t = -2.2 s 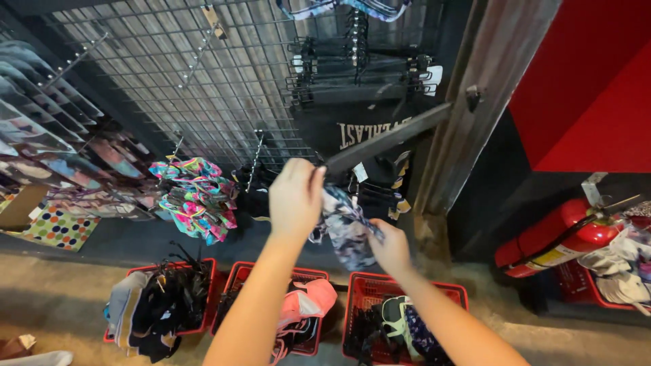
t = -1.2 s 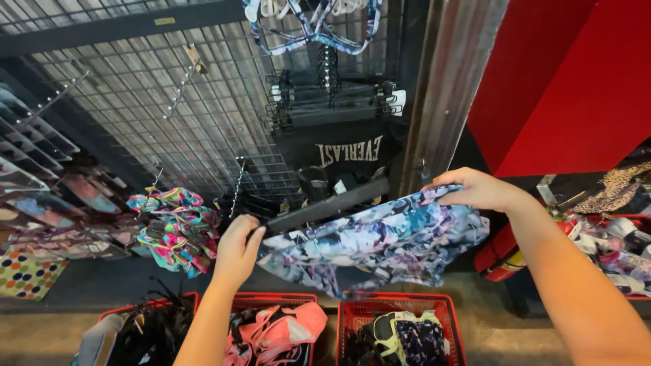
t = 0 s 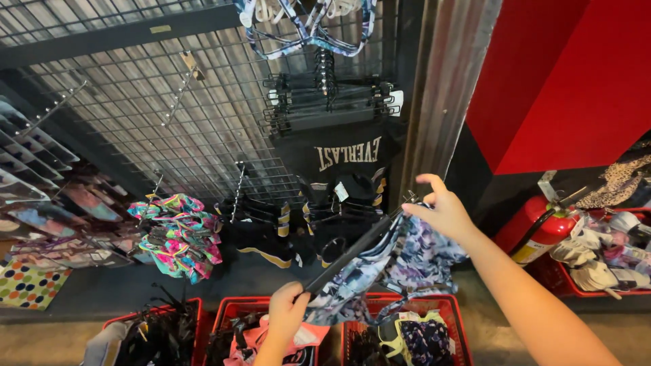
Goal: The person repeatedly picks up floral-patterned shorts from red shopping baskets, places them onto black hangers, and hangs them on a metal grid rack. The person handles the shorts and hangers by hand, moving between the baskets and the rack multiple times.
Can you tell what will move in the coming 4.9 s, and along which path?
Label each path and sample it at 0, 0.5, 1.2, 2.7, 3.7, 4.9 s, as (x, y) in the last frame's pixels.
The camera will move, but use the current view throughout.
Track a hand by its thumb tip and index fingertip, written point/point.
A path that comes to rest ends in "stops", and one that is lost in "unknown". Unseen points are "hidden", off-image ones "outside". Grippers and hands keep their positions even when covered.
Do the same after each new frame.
light blue floral sports bra: (392, 264) (392, 278) (407, 297) (405, 302) (401, 278) (363, 265)
black clip hanger: (351, 253) (344, 258) (367, 243) (353, 271) (357, 244) (350, 228)
left hand: (307, 296)/(301, 302) (285, 287)/(284, 273) (370, 235)/(364, 232) (355, 227)/(366, 250) (385, 261)/(368, 233) (271, 231)/(273, 247)
right hand: (409, 212)/(415, 183) (401, 232)/(394, 217) (372, 255)/(364, 230) (391, 254)/(390, 253) (391, 245)/(396, 226) (450, 244)/(444, 218)

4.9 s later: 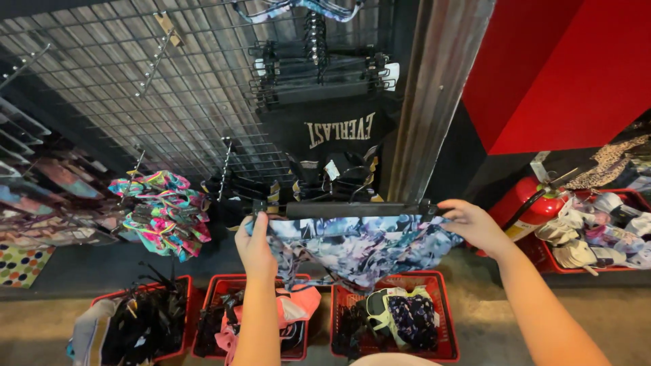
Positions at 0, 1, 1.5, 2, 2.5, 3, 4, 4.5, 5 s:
light blue floral sports bra: (358, 247) (340, 174) outside outside outside outside outside outside hidden
black clip hanger: (346, 209) (320, 75) outside outside outside outside hidden hidden hidden
left hand: (268, 210)/(269, 226) (226, 128)/(231, 124) outside outside outside outside unknown
right hand: (444, 228)/(439, 203) (427, 100)/(430, 76) outside outside outside outside (480, 135)/(518, 104) unknown

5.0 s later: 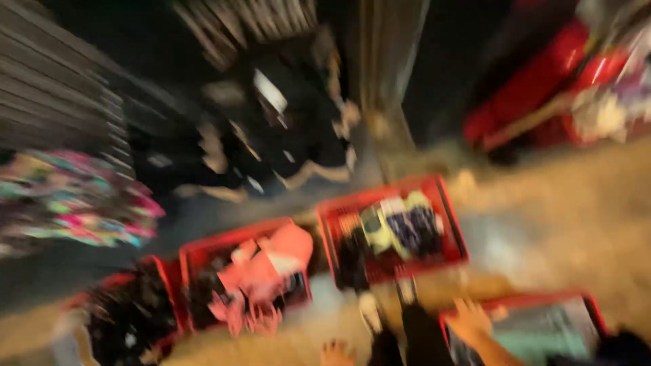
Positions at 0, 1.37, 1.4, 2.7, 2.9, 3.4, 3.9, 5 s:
navy floral sports bra: (419, 244) (417, 291) (416, 293) (409, 295) (419, 298) (416, 301) (414, 307) (405, 323)
right hand: (443, 318)/(459, 300) (426, 307)/(423, 304) (427, 307)/(424, 303) (435, 299)/(428, 289) (464, 313)/(452, 302) (484, 307)/(475, 297) (451, 296)/(448, 288) (389, 295)/(388, 282)

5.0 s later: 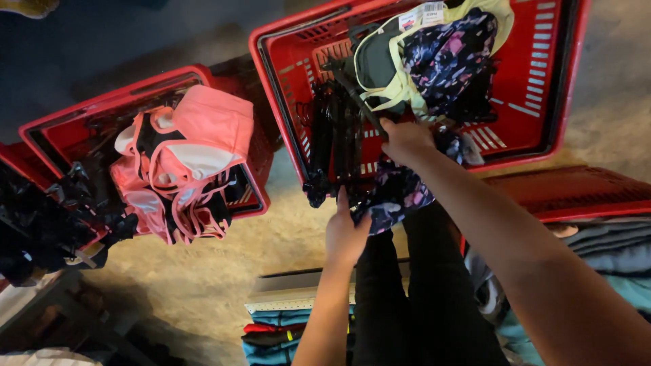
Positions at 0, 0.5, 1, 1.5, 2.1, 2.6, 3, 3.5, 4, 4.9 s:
navy floral sports bra: (405, 185) (409, 182) (433, 199) (478, 227) hidden hidden hidden hidden hidden hidden
black clip hanger: (364, 107) (378, 95) (416, 99) hidden hidden hidden hidden hidden hidden hidden
left hand: (368, 216)/(344, 189) (376, 204)/(357, 197) (392, 220)/(359, 197) (389, 240)/(387, 222) unknown
right hand: (385, 142)/(385, 118) (391, 122)/(392, 107) (429, 152)/(435, 124) (532, 193)/(548, 146) unknown

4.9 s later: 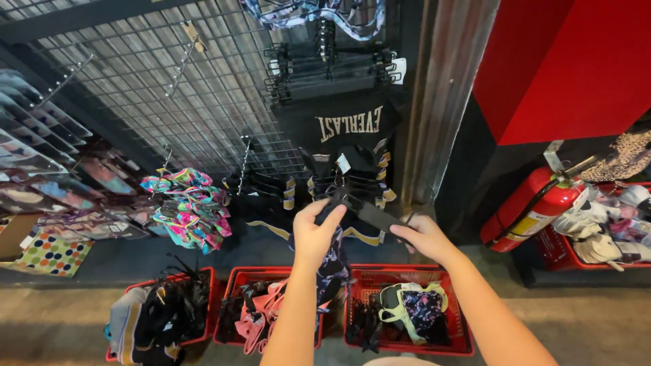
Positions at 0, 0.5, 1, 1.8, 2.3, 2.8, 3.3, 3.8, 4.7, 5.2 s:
navy floral sports bra: (328, 264) (350, 286) (348, 285) (359, 275) (359, 280) (357, 260) (389, 258) (427, 228) (399, 235) (398, 242)
black clip hanger: (374, 216) (377, 244) (377, 245) (376, 240) (378, 227) (396, 235) (423, 232) (521, 234) (512, 238) (522, 247)
left hand: (343, 211)/(338, 203) (360, 221)/(354, 226) (361, 231)/(360, 231) (351, 224)/(350, 230) (354, 227)/(352, 230) (352, 226)/(358, 223) (362, 269)/(356, 265) (321, 254)/(318, 236) (294, 242)/(284, 251) (303, 244)/(294, 230)
right hand: (390, 230)/(401, 245) (400, 196)/(397, 193) (379, 182)/(375, 200) (384, 183)/(376, 208) (386, 182)/(379, 204) (349, 244)/(359, 236) (401, 214)/(396, 209) (515, 180)/(506, 177) (503, 207)/(507, 205) (508, 208)/(509, 210)

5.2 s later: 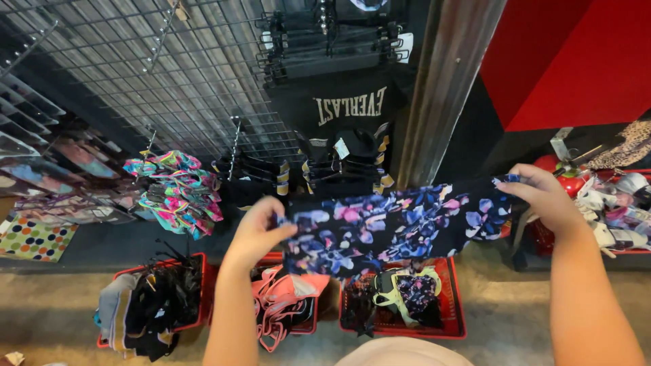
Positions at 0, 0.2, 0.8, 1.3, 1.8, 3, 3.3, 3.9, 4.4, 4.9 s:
navy floral sports bra: (392, 226) (381, 215) (318, 260) (377, 259) (341, 266) (366, 253) (366, 249) (318, 254) (320, 262) (335, 252)
black clip hanger: (521, 226) (518, 232) (429, 204) (398, 219) (401, 232) (374, 212) (365, 219) (368, 219) (316, 213) (319, 220)
left hand: (291, 232)/(281, 219) (280, 206)/(273, 189) (343, 199)/(338, 199) (343, 223)/(343, 217) (350, 219)/(350, 212) (373, 228)/(362, 217) (359, 220)/(347, 210) (324, 232)/(319, 225) (249, 249)/(243, 240) (240, 261)/(237, 245)
right hand: (507, 185)/(508, 187) (502, 190)/(495, 191) (435, 176)/(437, 188) (373, 195)/(387, 203) (396, 168)/(397, 196) (378, 177)/(371, 200) (367, 197)/(366, 204) (330, 246)/(326, 210) (379, 244)/(384, 235) (404, 204)/(392, 199)

